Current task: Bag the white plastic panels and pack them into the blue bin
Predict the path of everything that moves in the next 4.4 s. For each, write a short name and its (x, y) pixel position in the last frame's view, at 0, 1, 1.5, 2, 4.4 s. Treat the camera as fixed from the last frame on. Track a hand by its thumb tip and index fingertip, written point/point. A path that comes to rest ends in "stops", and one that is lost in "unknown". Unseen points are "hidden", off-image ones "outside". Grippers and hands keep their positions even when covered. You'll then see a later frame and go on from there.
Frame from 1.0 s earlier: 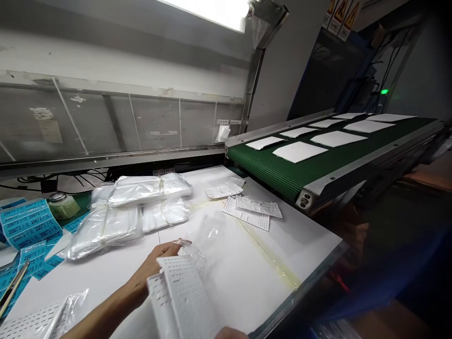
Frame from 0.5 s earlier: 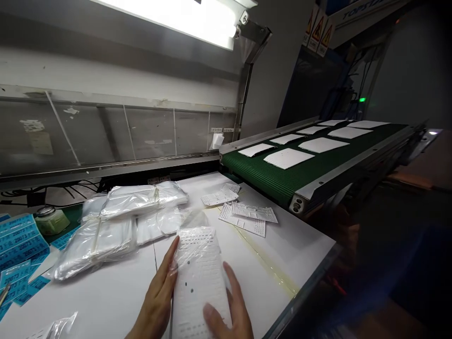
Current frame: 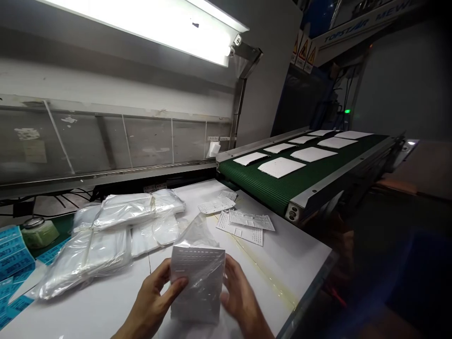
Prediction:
white panel pair in clear bag: (198, 284) (200, 289) (197, 296) (195, 305) outside
left hand: (186, 277)/(187, 263) (189, 265)/(188, 242) unknown
right hand: (220, 291)/(218, 255) (202, 306)/(213, 283) unknown

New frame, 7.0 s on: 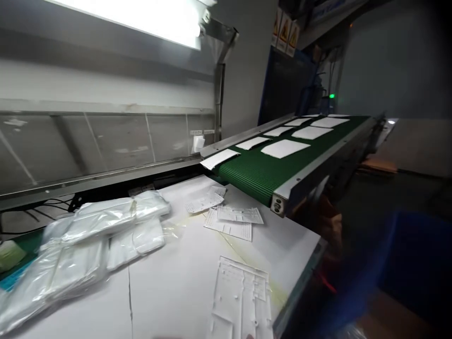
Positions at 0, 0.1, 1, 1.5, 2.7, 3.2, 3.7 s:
wide white plastic panel: hidden hidden (227, 298) outside (190, 294) (205, 288) (218, 283)
narrow white plastic panel: (220, 158) (220, 158) (218, 193) outside (182, 270) hidden hidden
left hand: (175, 301)/(180, 303) (179, 250)/(185, 254) (185, 199)/(195, 189) outside (151, 302)/(154, 272) (149, 277)/(160, 262) (185, 231)/(183, 227)

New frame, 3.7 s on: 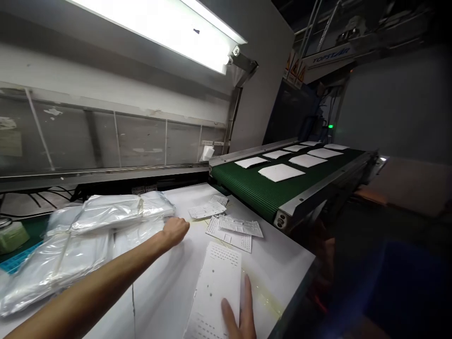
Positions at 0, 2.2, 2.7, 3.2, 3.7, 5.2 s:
wide white plastic panel: (216, 292) (185, 305) (184, 302) (186, 289) (186, 285) (203, 317)
clear plastic bag: hidden (184, 268) (184, 274) (190, 265) (192, 269) (203, 312)
left hand: (194, 234)/(191, 230) (166, 277)/(175, 263) (177, 302)/(180, 296) (179, 272)/(181, 258) (178, 268)/(178, 244) (201, 291)/(205, 290)
right hand: (234, 294)/(247, 279) (205, 325)/(219, 282) (198, 326)/(200, 272) (202, 292)/(208, 275) (195, 312)/(201, 298) (225, 310)/(207, 316)

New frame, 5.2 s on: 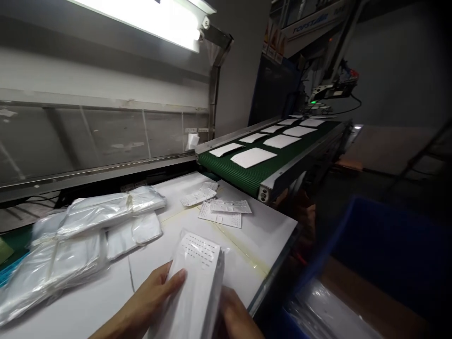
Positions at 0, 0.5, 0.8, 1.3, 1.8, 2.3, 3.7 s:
white panel pair in clear bag: hidden (333, 319) (333, 319) (345, 334) outside outside (337, 333)
wide white plastic panel: (192, 287) (299, 308) (355, 319) (439, 335) outside (342, 307) (339, 311)
clear plastic bag: (192, 282) (297, 305) (354, 317) (439, 335) outside (342, 307) (339, 311)

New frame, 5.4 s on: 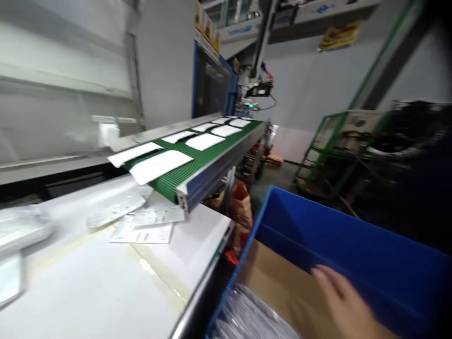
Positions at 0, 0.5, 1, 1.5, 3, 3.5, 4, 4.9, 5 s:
wide white plastic panel: (160, 166) (160, 166) (155, 162) outside (101, 326) (93, 331) (88, 337) (91, 338) (88, 334)
narrow white plastic panel: (135, 153) (127, 151) (111, 148) outside hidden hidden hidden hidden hidden
left hand: (239, 318)/(238, 290) (101, 179)/(105, 160) (62, 143)/(70, 148) outside outside outside outside outside outside

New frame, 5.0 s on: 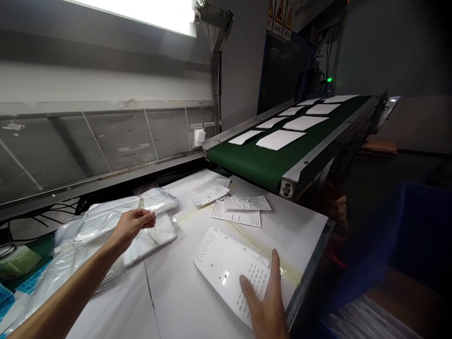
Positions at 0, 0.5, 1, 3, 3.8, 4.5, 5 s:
wide white plastic panel: (232, 275) (192, 231) (183, 246) (197, 284) (171, 280) (182, 279) (178, 290)
clear plastic bag: (157, 231) (155, 234) (164, 257) (191, 275) (175, 257) (183, 260) (179, 282)
left hand: (157, 213)/(155, 217) (152, 221)/(151, 226) (147, 255)/(149, 263) (165, 252)/(175, 245) (149, 264)/(154, 249) (160, 286)/(170, 255) (158, 287)/(164, 256)
right hand: (247, 269)/(270, 253) (206, 235)/(206, 230) (179, 265)/(181, 251) unknown

